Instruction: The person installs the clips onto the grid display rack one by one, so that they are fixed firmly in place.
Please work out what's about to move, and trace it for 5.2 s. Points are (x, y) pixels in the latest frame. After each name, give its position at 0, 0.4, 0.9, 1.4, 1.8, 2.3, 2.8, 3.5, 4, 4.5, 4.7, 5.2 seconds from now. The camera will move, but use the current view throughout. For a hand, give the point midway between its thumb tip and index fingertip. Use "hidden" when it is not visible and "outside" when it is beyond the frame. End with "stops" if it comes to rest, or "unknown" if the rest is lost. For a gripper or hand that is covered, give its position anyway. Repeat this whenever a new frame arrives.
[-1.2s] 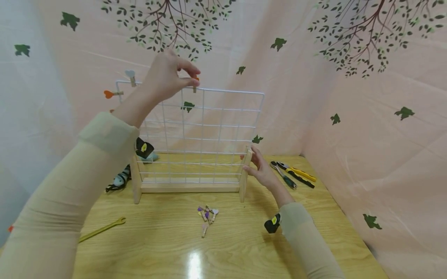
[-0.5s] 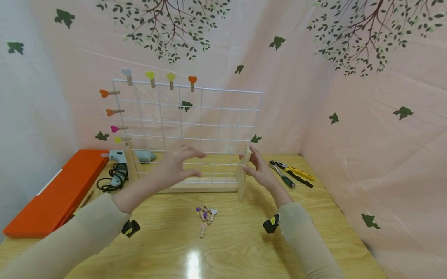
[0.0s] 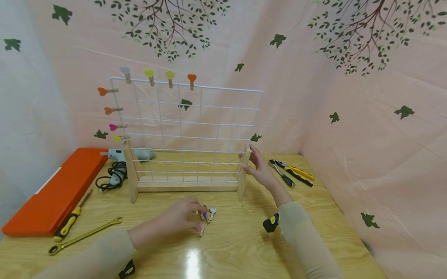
light pink heart clip: (203, 229) (203, 229) (200, 230) (200, 192) (205, 134) (215, 82) stops
left hand: (205, 220) (209, 234) (203, 234) (205, 193) (208, 131) (218, 76) (218, 73) (205, 71) (169, 123) (137, 163) (127, 164) (131, 160)

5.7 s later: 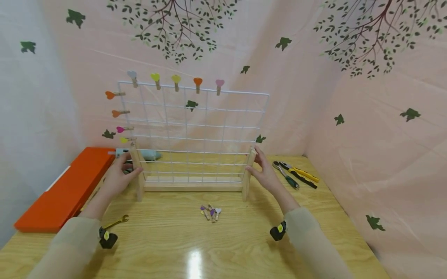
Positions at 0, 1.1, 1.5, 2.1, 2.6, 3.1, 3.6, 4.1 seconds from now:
pale blue heart clip: (218, 213) (218, 213) (218, 213) (223, 189) (238, 123) (243, 85) stops
right hand: (251, 156) (221, 208) (219, 211) (221, 186) (237, 119) (245, 77) (241, 80) (231, 121)

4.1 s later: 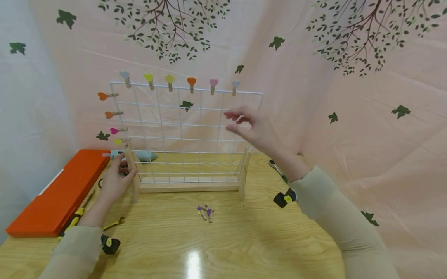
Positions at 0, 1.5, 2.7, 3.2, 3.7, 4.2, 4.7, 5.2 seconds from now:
yellow heart clip: (210, 208) (211, 209) (256, 111) (258, 85) (254, 89) stops
right hand: (225, 121) (209, 206) (255, 104) (258, 76) (254, 81) (253, 98) (218, 168) (207, 214)

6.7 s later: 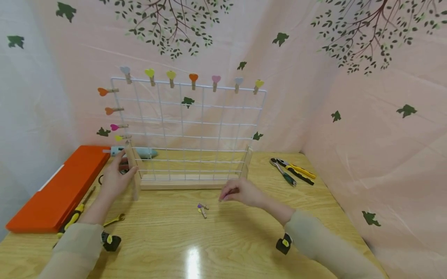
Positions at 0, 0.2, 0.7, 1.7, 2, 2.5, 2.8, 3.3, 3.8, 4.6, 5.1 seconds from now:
purple heart clip: (223, 196) (233, 177) (270, 119) (267, 105) stops
purple heart clip: (202, 206) (202, 206) (202, 206) (202, 206) (202, 206) (202, 206) (202, 206) (202, 205) (208, 209) (234, 170) (259, 144)
right hand: (223, 198) (233, 176) (273, 118) (272, 103) (274, 104) (235, 160) (212, 195) (201, 205) (206, 207) (234, 171) (261, 144)

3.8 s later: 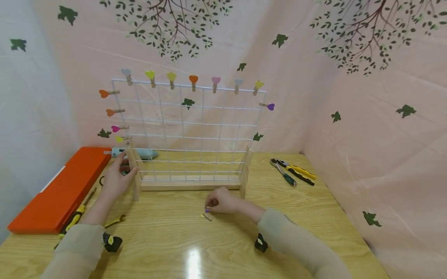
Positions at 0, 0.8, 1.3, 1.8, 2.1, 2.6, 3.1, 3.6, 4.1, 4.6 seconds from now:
purple heart clip: (208, 210) (234, 170) (259, 145) (270, 123) (266, 121) stops
right hand: (207, 208) (234, 172) (261, 145) (272, 123) (267, 122) (265, 117) (262, 141) (220, 190) (204, 211) (203, 218)

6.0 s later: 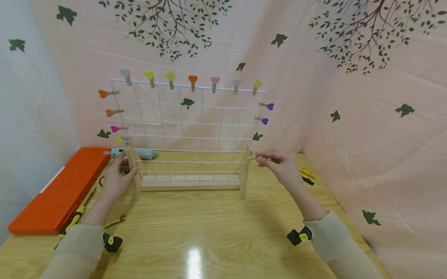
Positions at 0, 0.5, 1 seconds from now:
yellow heart clip: (257, 158) (264, 144) (259, 136)
right hand: (258, 158) (265, 143) (262, 135)

